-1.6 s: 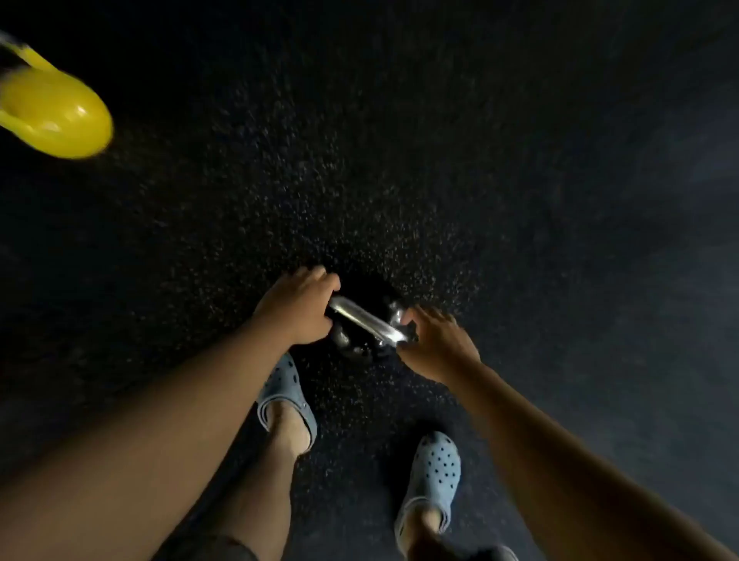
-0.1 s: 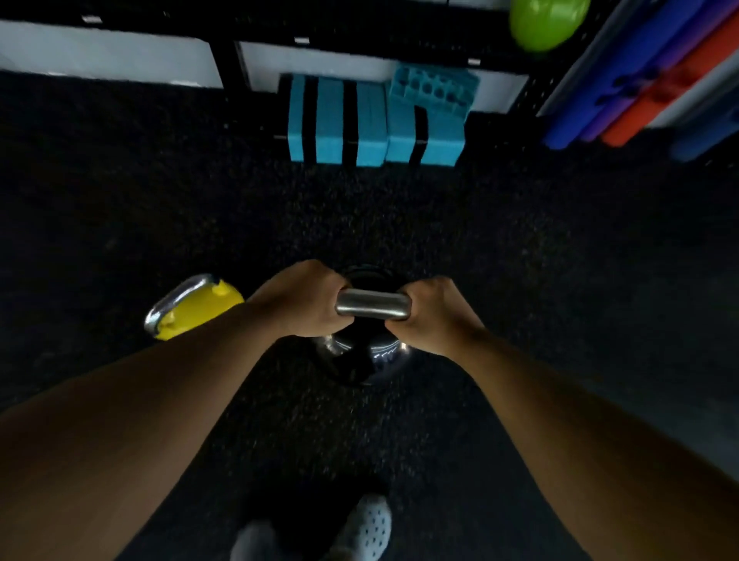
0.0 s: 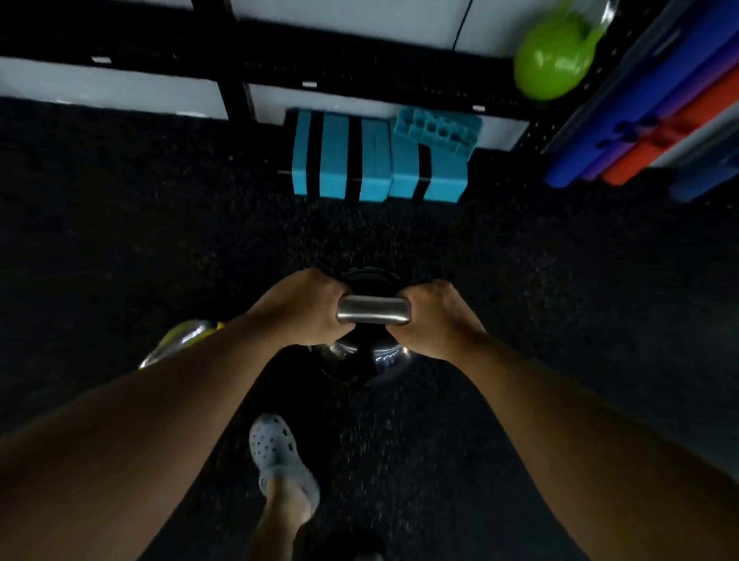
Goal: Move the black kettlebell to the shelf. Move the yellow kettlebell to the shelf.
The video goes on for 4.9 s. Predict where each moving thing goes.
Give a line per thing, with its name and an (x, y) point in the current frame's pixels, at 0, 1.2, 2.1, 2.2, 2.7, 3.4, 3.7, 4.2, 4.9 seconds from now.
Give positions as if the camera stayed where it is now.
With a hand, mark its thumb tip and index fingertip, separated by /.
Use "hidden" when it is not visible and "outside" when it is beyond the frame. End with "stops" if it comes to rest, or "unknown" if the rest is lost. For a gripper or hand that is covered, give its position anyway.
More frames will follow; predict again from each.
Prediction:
black kettlebell: (366, 331) (324, 15) (321, 13) (317, 0) stops
yellow kettlebell: (185, 339) (185, 339) (185, 339) (185, 339) (185, 339) (192, 358) (186, 354) (149, 262) (71, 25)
left hand: (353, 317)/(342, 313) outside outside outside (150, 153)/(154, 148) (170, 375)/(162, 369) (160, 365)/(158, 364) (107, 247)/(102, 252) outside
right hand: (394, 322)/(401, 326) outside outside outside (189, 109)/(185, 109) (201, 344)/(202, 335) (193, 341)/(191, 330) (147, 238)/(150, 227) outside

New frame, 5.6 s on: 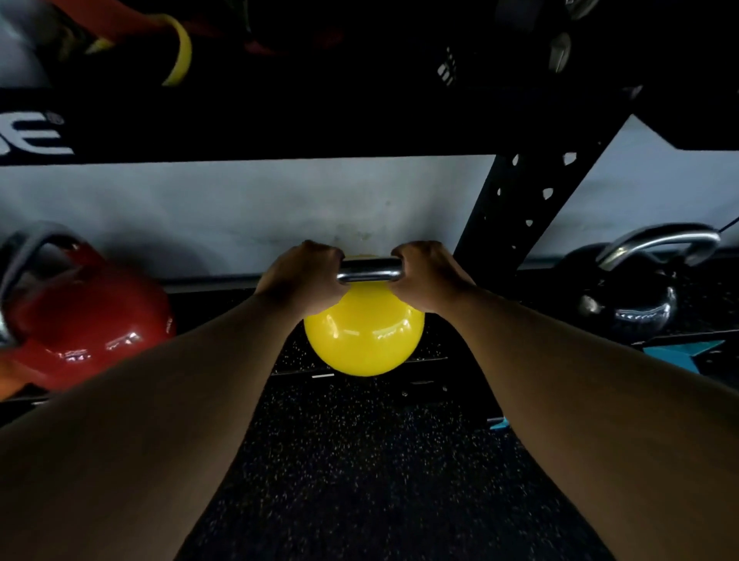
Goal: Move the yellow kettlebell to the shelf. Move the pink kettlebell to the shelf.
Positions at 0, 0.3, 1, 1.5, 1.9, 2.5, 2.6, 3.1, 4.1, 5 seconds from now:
yellow kettlebell: (364, 320) (365, 309) (365, 307) (365, 287) stops
pink kettlebell: outside outside outside outside outside outside outside outside outside (253, 335)
left hand: (342, 280)/(337, 275) (340, 260)/(341, 251) (347, 269)/(333, 232) (111, 555)/(122, 528) outside unknown
right hand: (396, 281)/(388, 269) (391, 257)/(394, 236) (384, 261)/(380, 228) (177, 454)/(174, 450) outside unknown

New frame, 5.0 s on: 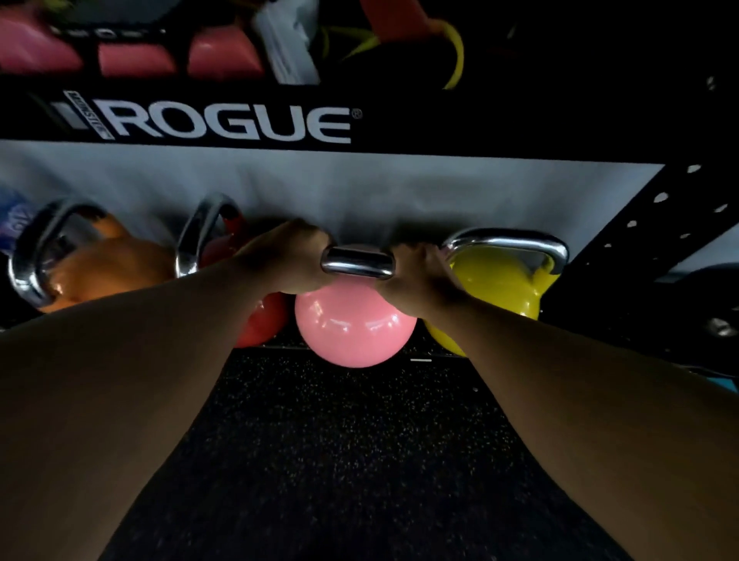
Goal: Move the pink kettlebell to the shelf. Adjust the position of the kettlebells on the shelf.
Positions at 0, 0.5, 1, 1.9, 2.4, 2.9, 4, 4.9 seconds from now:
black kettlebell: (702, 315) (702, 315) (702, 315) (702, 315) (702, 315) (702, 315) (718, 317) (703, 304)
pink kettlebell: (356, 312) (354, 289) (356, 291) (332, 290) stops
left hand: (334, 271)/(324, 267) (331, 240)/(326, 232) (334, 232)/(328, 226) (523, 319)/(555, 285) outside outside outside outside
right hand: (379, 278)/(376, 263) (371, 237)/(368, 231) (375, 235)/(368, 226) (644, 312)/(633, 288) outside outside outside outside

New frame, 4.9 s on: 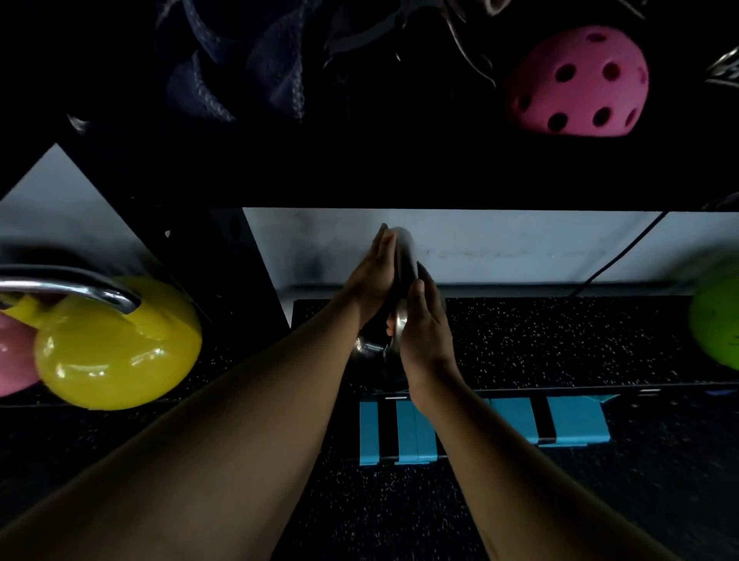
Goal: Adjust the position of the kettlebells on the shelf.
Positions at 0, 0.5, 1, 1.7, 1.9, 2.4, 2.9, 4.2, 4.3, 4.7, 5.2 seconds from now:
yellow kettlebell: (115, 340) (115, 340) (115, 340) (115, 340) (115, 340) (97, 346) (109, 342) (92, 347) (92, 347) (93, 348) (80, 350)
left hand: (390, 234)/(385, 225) (386, 237)/(381, 228) (389, 236)/(384, 228) (280, 350)/(287, 354) (172, 343)/(185, 341) outside (8, 266)/(53, 246) (49, 241)/(99, 242) (52, 247)/(86, 234) (67, 247)/(98, 235) (65, 246)/(101, 235)
right hand: (417, 283)/(412, 263) (416, 283)/(411, 262) (418, 284)/(407, 269) (359, 359)/(366, 337) (261, 366)/(267, 347) (25, 294)/(65, 274) (12, 278)/(102, 278) (35, 281)/(47, 268) (40, 282)/(55, 273) (45, 288)/(64, 285) (38, 285)/(53, 265)

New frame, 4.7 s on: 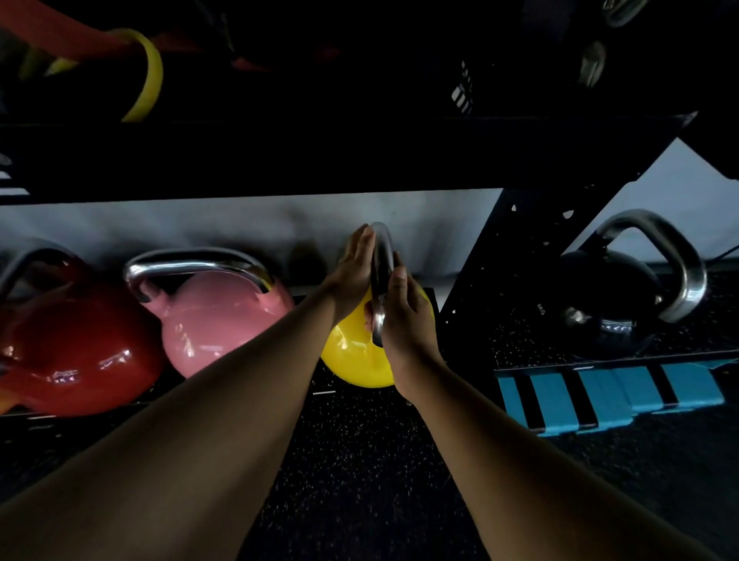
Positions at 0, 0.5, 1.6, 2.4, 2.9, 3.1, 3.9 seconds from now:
yellow kettlebell: (372, 330) (373, 331) (337, 320) stops
pink kettlebell: (222, 315) (222, 315) (249, 327) (260, 335) (255, 337) (250, 333) (256, 338)
left hand: (368, 236)/(365, 226) (367, 235)/(366, 226) (168, 258)/(159, 234) (188, 233)/(210, 234) (191, 236)/(207, 223) (177, 233)/(195, 220) (191, 239)/(209, 224)
right hand: (400, 271)/(379, 270) (399, 268)/(383, 251) (198, 270)/(222, 247) (195, 280)/(205, 283) (194, 269)/(205, 252) (178, 265)/(190, 249) (197, 270)/(211, 249)

